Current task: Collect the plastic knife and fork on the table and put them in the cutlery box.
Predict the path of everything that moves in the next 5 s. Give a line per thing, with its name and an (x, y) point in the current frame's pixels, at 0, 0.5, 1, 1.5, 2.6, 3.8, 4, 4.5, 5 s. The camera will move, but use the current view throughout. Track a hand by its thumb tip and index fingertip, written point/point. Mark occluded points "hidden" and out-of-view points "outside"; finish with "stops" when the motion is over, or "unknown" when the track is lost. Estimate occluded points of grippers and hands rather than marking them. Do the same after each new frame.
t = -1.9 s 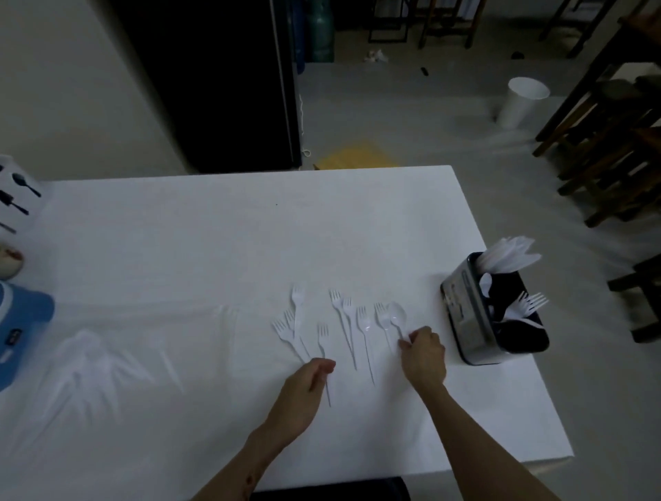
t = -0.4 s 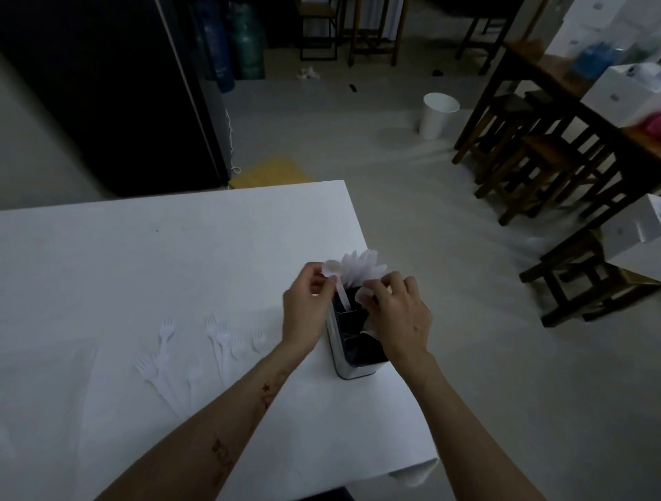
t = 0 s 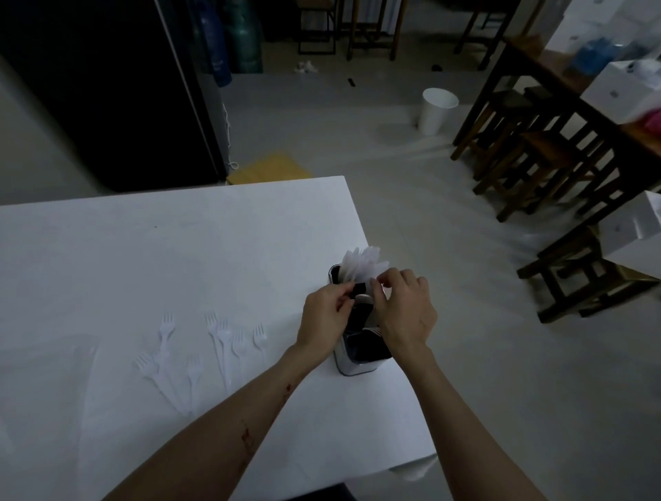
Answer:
white plastic spoon: (357, 296) (371, 288) stops
bunch of white plastic forks: (212, 354) (258, 339) (219, 360) (187, 377) (168, 375) (135, 386) (114, 391) (111, 393) (105, 390)
left hand: (350, 297)/(357, 279) (219, 347)/(227, 331) (214, 353)/(223, 354) (186, 358)/(194, 356) (166, 360)/(176, 361) (151, 368)/(156, 365) (118, 375)/(124, 377) (117, 380)/(128, 381) (111, 380)/(127, 381)
right hand: (377, 278)/(382, 283) (258, 343)/(272, 339) (232, 371)/(232, 380) (240, 365)/(241, 373) (214, 361)/(233, 356) (156, 390)/(163, 391) (165, 368)/(179, 375) (163, 352)/(168, 354) (154, 399)/(174, 390)

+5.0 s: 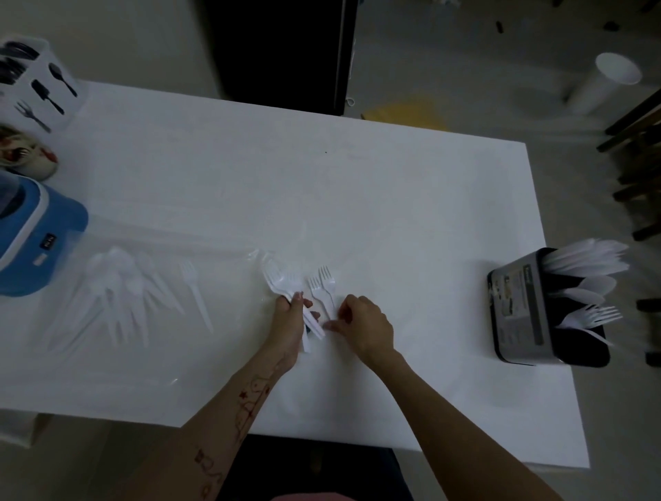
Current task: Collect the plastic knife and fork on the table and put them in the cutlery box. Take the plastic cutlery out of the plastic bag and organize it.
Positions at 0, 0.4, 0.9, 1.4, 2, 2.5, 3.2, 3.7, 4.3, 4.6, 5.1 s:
clear plastic bag: (145, 308) (145, 308) (145, 308) (145, 308) (145, 308) (145, 308) (145, 308) (145, 308) (203, 305) (303, 297) (314, 292)
bunch of white plastic forks: (292, 300) (298, 305) (294, 305) (321, 310) (479, 261) (537, 289) (562, 302) (579, 311) stops
bunch of mixed white plastic cutlery: (114, 296) (114, 296) (114, 296) (114, 296) (114, 296) (114, 296) (114, 296) (114, 296) (145, 297) (267, 286) (307, 291)
left hand: (296, 292)/(307, 297) (310, 305)/(309, 304) (297, 298)/(308, 305) (329, 295)/(333, 299) (502, 256)/(511, 256) (586, 307)/(571, 289) (567, 343)/(553, 287) (242, 318)/(232, 294) (227, 336)/(226, 311) (243, 309)/(235, 287) (248, 251)/(252, 251)
right hand: (327, 321)/(343, 318) (331, 308)/(335, 313) (333, 321)/(349, 317) (345, 324)/(350, 329) (611, 291)/(619, 286) outside/(631, 304) (625, 309)/(634, 271) (300, 313)/(299, 293) (281, 299)/(280, 309) (381, 301)/(383, 311) (397, 301)/(397, 309)

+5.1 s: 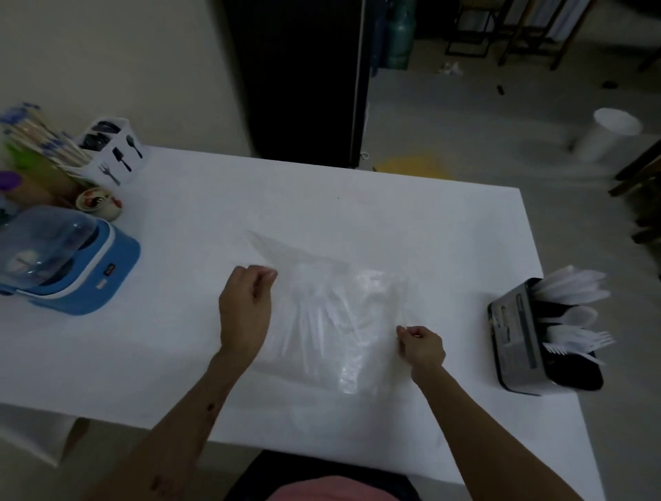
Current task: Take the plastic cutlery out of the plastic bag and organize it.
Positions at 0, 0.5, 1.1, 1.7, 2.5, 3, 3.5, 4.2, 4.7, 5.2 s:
clear plastic bag: (325, 320) (310, 311) (298, 330) (290, 340) (303, 339) (314, 337) (324, 321) (303, 322) (305, 327) (308, 326)
bunch of mixed white plastic cutlery: (318, 315) (335, 316) (340, 334) (355, 361) (368, 345) (342, 345) (361, 337) (388, 339) (433, 330) (436, 321)
left hand: (269, 273)/(272, 274) (232, 252)/(249, 261) (238, 285)/(212, 276) (385, 325)/(381, 335) (357, 296)/(360, 309) (293, 318)/(281, 315) (323, 274)/(320, 281) (326, 329)/(336, 295) (320, 343)/(320, 314) (317, 322)/(316, 322)
right hand: (400, 327)/(400, 334) (385, 315)/(385, 319) (381, 333)/(382, 339) (372, 342)/(376, 342) (385, 345)/(386, 345) (408, 345)/(406, 348) (416, 353)/(405, 348) (385, 336)/(414, 337) (417, 332)/(443, 332) (389, 326)/(391, 335)

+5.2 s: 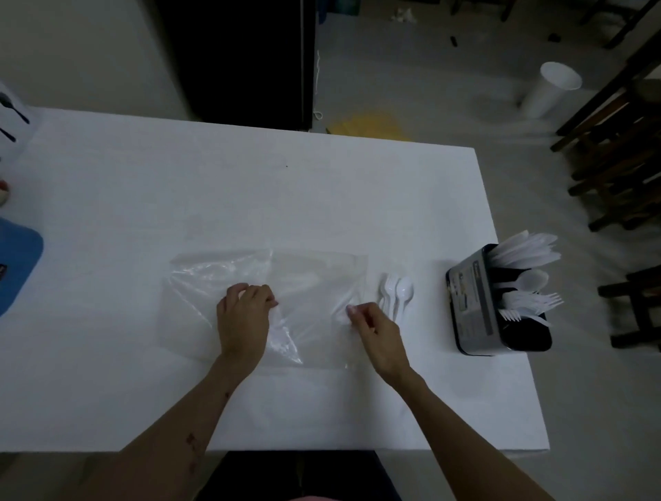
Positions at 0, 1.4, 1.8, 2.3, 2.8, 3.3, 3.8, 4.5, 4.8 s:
clear plastic bag: (265, 308) (252, 296) (232, 293) (232, 296) (231, 295) (219, 296) (211, 296) stops
bunch of mixed white plastic cutlery: (396, 297) (396, 297) (376, 309) (391, 300) (391, 300) (384, 302) (397, 300) (391, 303) (391, 303)
left hand: (270, 309)/(268, 310) (243, 294)/(254, 297) (215, 299)/(225, 301) (221, 307)/(229, 304) (222, 305)/(227, 304) (206, 307)/(213, 306) (292, 303)/(275, 289) (282, 310)/(271, 293) (280, 311)/(270, 293)
right hand: (347, 308)/(350, 317) (352, 327)/(346, 315) (388, 320)/(378, 307) (323, 334)/(318, 297) (317, 325)/(317, 311) (362, 303)/(355, 303) (338, 326)/(327, 306) (294, 316)/(298, 304) (298, 311)/(295, 305)

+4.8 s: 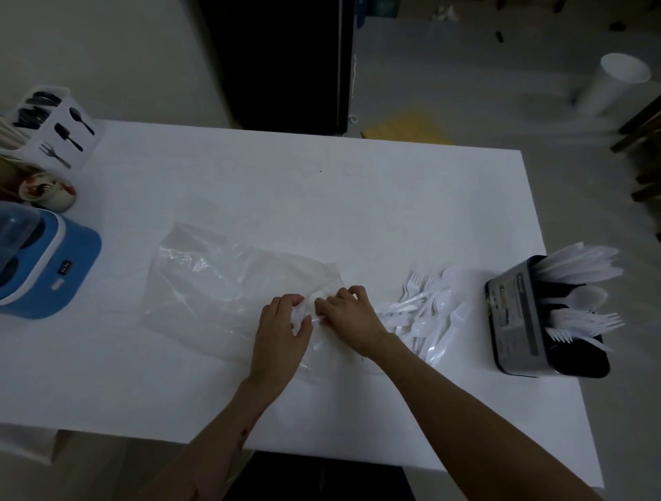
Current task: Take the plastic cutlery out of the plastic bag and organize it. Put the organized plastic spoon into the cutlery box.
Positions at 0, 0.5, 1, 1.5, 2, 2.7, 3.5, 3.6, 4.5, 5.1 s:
clear plastic bag: (243, 295) (230, 294) (230, 292) (190, 275) (180, 278) stops
bunch of white plastic knives: hidden hidden hidden hidden (352, 317) (355, 328) (332, 320) (316, 322) (322, 329) (319, 336)
left hand: (310, 316)/(301, 298) (289, 323)/(285, 305) (297, 323)/(293, 292) (228, 341)/(248, 311) (283, 326)/(291, 296) (348, 338)/(340, 335) (332, 330)/(326, 329) (323, 325)/(316, 328) (335, 313)/(340, 315) (324, 318)/(335, 321)
right hand: (327, 317)/(325, 310) (404, 322)/(389, 305) (337, 357)/(323, 335) (362, 345)/(340, 336) (384, 338)/(378, 316) (391, 335)/(392, 324) (370, 320)/(375, 323) (349, 324)/(361, 330) (341, 335)/(346, 336) (371, 334)/(381, 343)

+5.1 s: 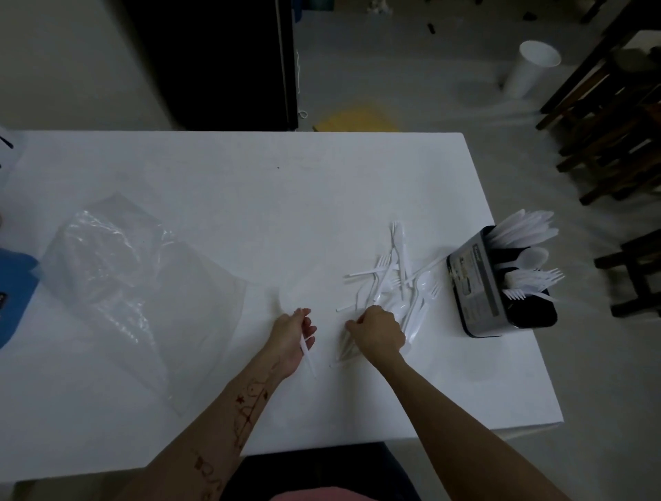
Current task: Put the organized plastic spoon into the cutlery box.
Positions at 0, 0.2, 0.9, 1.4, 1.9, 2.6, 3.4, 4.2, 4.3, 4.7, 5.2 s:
bunch of white plastic knives: (299, 331) (301, 324) (314, 314) (310, 319) (317, 323) (311, 319) (315, 313) (305, 323) (303, 323) (313, 319) (323, 322)
left hand: (301, 312)/(312, 313) (306, 308)/(315, 308) (324, 299)/(332, 305) (318, 308)/(325, 313) (329, 314)/(340, 319) (323, 318)/(326, 308) (324, 304)/(326, 301) (312, 314)/(315, 311) (309, 316)/(313, 312) (329, 309)/(327, 308) (336, 313)/(340, 313)
right hand: (348, 321)/(359, 328) (348, 312)/(357, 319) (331, 312)/(337, 319) (367, 311)/(382, 321) (343, 306)/(345, 311) (371, 295)/(373, 305) (361, 315)/(376, 330) (342, 314)/(358, 323) (335, 314)/(355, 325) (359, 318)/(364, 322) (358, 336)/(368, 357)

